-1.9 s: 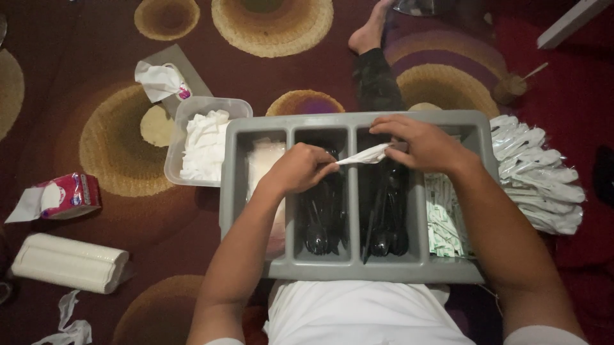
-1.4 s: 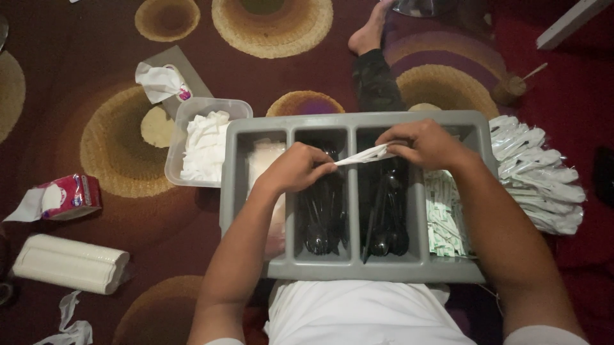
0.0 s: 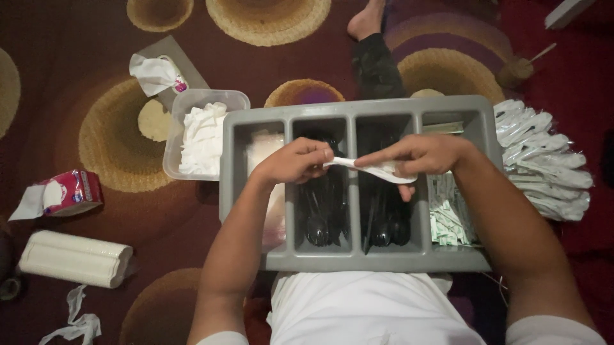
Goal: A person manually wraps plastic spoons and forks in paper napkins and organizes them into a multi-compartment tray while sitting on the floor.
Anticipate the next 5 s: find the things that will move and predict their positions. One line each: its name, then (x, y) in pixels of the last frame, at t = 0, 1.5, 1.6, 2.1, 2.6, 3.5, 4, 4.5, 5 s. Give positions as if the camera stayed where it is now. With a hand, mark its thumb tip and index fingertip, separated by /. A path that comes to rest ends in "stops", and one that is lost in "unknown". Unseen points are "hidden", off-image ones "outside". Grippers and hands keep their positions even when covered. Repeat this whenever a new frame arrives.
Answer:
napkin-wrapped plastic cutlery: (370, 167) (476, 57) (472, 58) (474, 59) (431, 70) (371, 117) (372, 119) stops
green-and-white toothpick packet: hidden hidden hidden hidden (392, 121) (356, 108) stops
left hand: (335, 153)/(326, 171) (442, 150)/(438, 155) (448, 152)/(443, 156) (453, 158)/(441, 157) (394, 106)/(395, 97) (352, 99)/(335, 84) (352, 100)/(332, 86) (354, 102)/(338, 90) (323, 84)/(334, 81)
right hand: (401, 172)/(361, 164) (482, 97)/(479, 44) (478, 99)/(475, 46) (482, 99)/(478, 48) (451, 105)/(440, 62) (395, 139)/(369, 110) (394, 142)/(367, 105) (397, 142)/(369, 114) (398, 143)/(369, 118)

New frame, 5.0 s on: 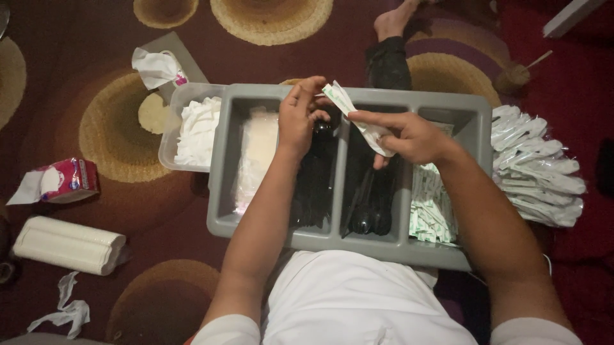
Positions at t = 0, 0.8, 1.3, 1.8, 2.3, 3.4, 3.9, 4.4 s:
napkin-wrapped plastic cutlery: (360, 120) (362, 130) (362, 124) (362, 122) (361, 120) (363, 162) (364, 154) (366, 152)
green-and-white toothpick packet: (342, 104) (342, 113) (344, 105) (345, 103) (345, 102) (345, 161) (347, 153) (351, 154)
left hand: (311, 81)/(323, 79) (334, 110)/(336, 92) (333, 98)/(334, 93) (333, 95)/(331, 91) (334, 93)/(332, 93) (326, 167)/(327, 163) (329, 159)/(330, 156) (331, 161)/(332, 155)
right hand: (384, 141)/(356, 116) (391, 148)/(359, 124) (388, 141)/(360, 116) (385, 139)/(359, 114) (382, 139)/(356, 113) (392, 163)/(350, 164) (392, 152)/(358, 136) (393, 150)/(367, 147)

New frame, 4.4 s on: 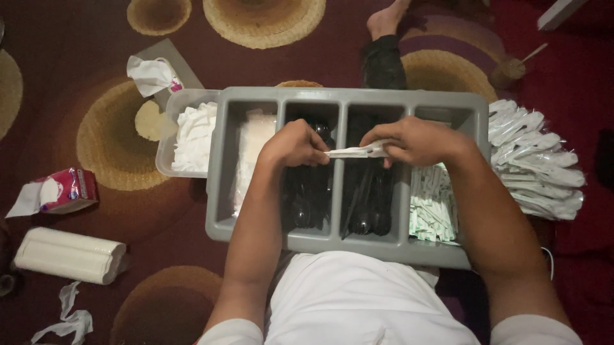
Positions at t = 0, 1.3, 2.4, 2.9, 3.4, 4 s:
left hand: (327, 162)/(328, 156) (333, 158)/(333, 155) (337, 152)/(334, 151) (340, 154)/(336, 150) (336, 158)/(337, 154) (333, 157)/(335, 154)
right hand: (388, 149)/(362, 147) (363, 145)/(365, 138) (362, 143)/(365, 134) (360, 144)/(360, 135) stops

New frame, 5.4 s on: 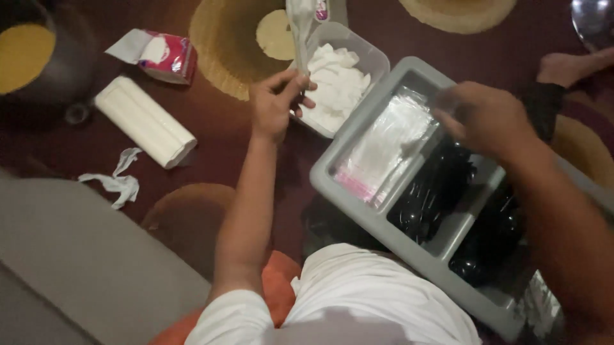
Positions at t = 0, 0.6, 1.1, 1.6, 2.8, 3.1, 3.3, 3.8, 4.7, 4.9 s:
napkin-wrapped plastic cutlery: (301, 34) (343, 61) (361, 73) (532, 105) (564, 102) (570, 124) (574, 138) (572, 143) (575, 191) (572, 190)
green-and-white toothpick packet: (300, 51) (335, 83) (351, 94) (490, 125) (537, 127) (539, 142) (542, 155) (542, 158) (546, 195) (544, 194)
clear plastic sleeve: hidden hidden (380, 144) (505, 118) (497, 188) (578, 183) (563, 180) (553, 181) outside outside
left hand: (305, 77)/(309, 80) (335, 112)/(336, 109) (345, 119)/(345, 113) (464, 149)/(472, 142) (522, 153)/(523, 144) (522, 171)/(520, 160) (520, 181)/(522, 172) (521, 182)/(521, 172) (513, 203)/(510, 203) (510, 202)/(508, 202)
right hand: (438, 116)/(439, 103) (417, 104)/(417, 98) (415, 107)/(422, 101) (516, 131)/(550, 102) (519, 183)/(524, 172) (609, 175)/outside (581, 178)/(590, 171) (520, 192)/(538, 169) outside outside

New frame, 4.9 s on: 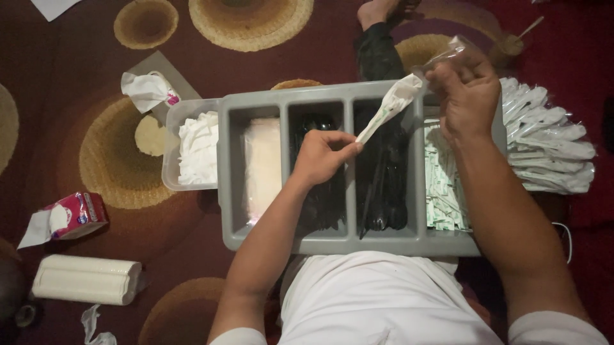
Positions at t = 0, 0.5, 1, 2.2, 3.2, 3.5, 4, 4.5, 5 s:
napkin-wrapped plastic cutlery: (388, 108) (389, 110) (388, 108) (382, 99) (384, 99) (394, 93) (395, 87) (381, 78) (388, 75)
green-and-white toothpick packet: (375, 124) (376, 125) (375, 124) (368, 116) (369, 119) (378, 114) (382, 109) (370, 102) (377, 99)
clear plastic sleeve: (435, 69) (429, 74) (421, 78) (394, 91) (382, 102) (390, 96) (393, 88) (376, 86) (382, 85)
left hand: (360, 146)/(362, 146) (361, 146)/(362, 147) (359, 145)/(360, 145) (357, 136)/(357, 133) (360, 138)/(359, 138) (361, 143)/(359, 131) (361, 143)/(358, 126) (360, 137)/(349, 114) (356, 141)/(355, 121)
right hand: (433, 66)/(455, 53) (426, 72)/(445, 60) (421, 77)/(439, 64) (375, 106)/(385, 93) (359, 122)/(363, 112) (368, 111)/(372, 103) (372, 108)/(376, 99) (348, 130)/(349, 121) (354, 126)/(353, 125)

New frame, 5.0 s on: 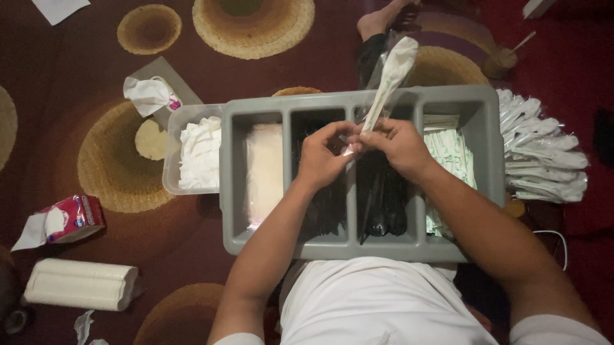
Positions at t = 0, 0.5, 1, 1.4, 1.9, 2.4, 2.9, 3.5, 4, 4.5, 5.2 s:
napkin-wrapped plastic cutlery: (389, 84) (372, 96) (336, 106) (325, 101) (331, 106) (322, 121) (320, 124) (321, 125) (322, 147) (322, 146) (322, 141)
green-and-white toothpick packet: (377, 107) (366, 120) (344, 131) (338, 126) (343, 128) (338, 140) (337, 141) (338, 141) (338, 156) (338, 156) (340, 151)
clear plastic sleeve: (382, 94) (368, 104) (336, 117) (327, 111) (331, 115) (327, 132) (325, 135) (326, 133) (328, 155) (328, 154) (328, 149)
left hand: (357, 147)/(355, 128) (344, 133)/(350, 121) (344, 130)/(340, 126) (337, 124)/(331, 122) (344, 127)/(336, 128) (286, 103)/(291, 102) (281, 104)/(284, 107) (277, 102)/(283, 110) (296, 110)/(297, 116) (291, 111)/(291, 117) (292, 113)/(292, 122)
right hand: (355, 133)/(354, 132) (351, 150)/(355, 148) (350, 163)/(350, 164) (359, 148)/(355, 130) (350, 152)/(350, 143) (350, 162)/(348, 152) (349, 162)/(349, 154) (352, 161)/(351, 151) (356, 172)/(353, 164) (356, 171)/(353, 163) (356, 167)/(353, 158)

